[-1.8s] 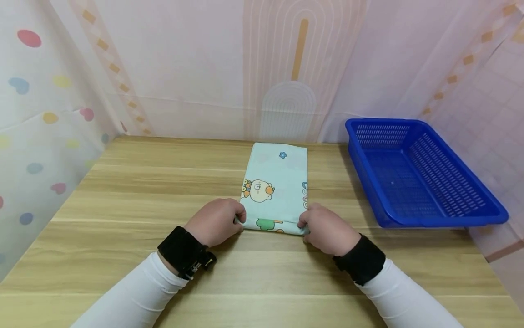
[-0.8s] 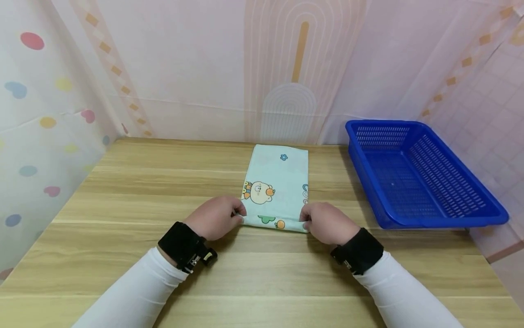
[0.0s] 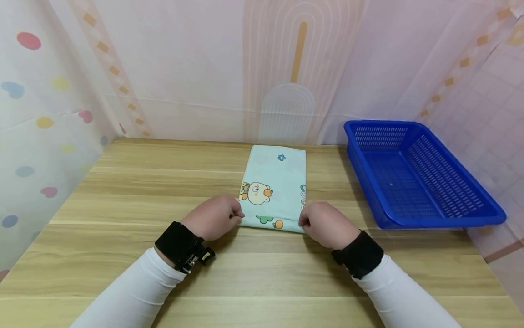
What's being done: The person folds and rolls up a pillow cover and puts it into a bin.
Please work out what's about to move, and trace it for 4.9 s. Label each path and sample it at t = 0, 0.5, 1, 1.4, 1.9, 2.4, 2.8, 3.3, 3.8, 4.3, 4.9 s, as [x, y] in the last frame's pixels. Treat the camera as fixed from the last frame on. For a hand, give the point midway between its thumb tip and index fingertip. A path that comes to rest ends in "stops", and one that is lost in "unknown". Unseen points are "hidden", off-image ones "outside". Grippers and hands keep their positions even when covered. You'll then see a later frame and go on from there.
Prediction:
right hand: [290, 227] [287, 231] [281, 230] [280, 225] [281, 220] [281, 218] [278, 221] [276, 221] [275, 221] [273, 219] [274, 215]

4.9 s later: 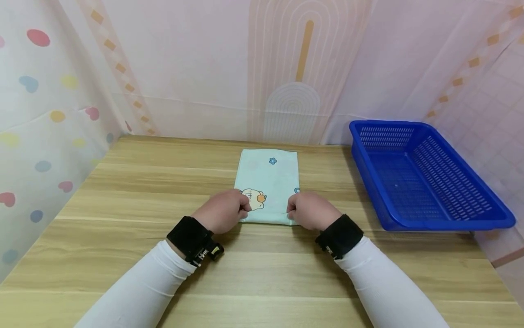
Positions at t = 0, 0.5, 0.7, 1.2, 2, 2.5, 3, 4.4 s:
left hand: [236, 214] [230, 217] [231, 216] [232, 213] [231, 216] [230, 210] [227, 207] [231, 215]

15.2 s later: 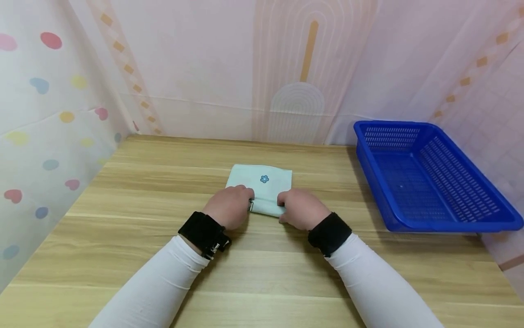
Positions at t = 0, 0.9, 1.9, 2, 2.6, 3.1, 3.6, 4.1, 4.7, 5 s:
left hand: [237, 202] [228, 207] [231, 214] [231, 214] [230, 211] [232, 209] [230, 208] [230, 206] [232, 202] [232, 198]
right hand: [267, 214] [270, 212] [274, 213] [276, 212] [265, 220] [267, 212] [266, 207] [265, 209] [265, 203] [266, 201]

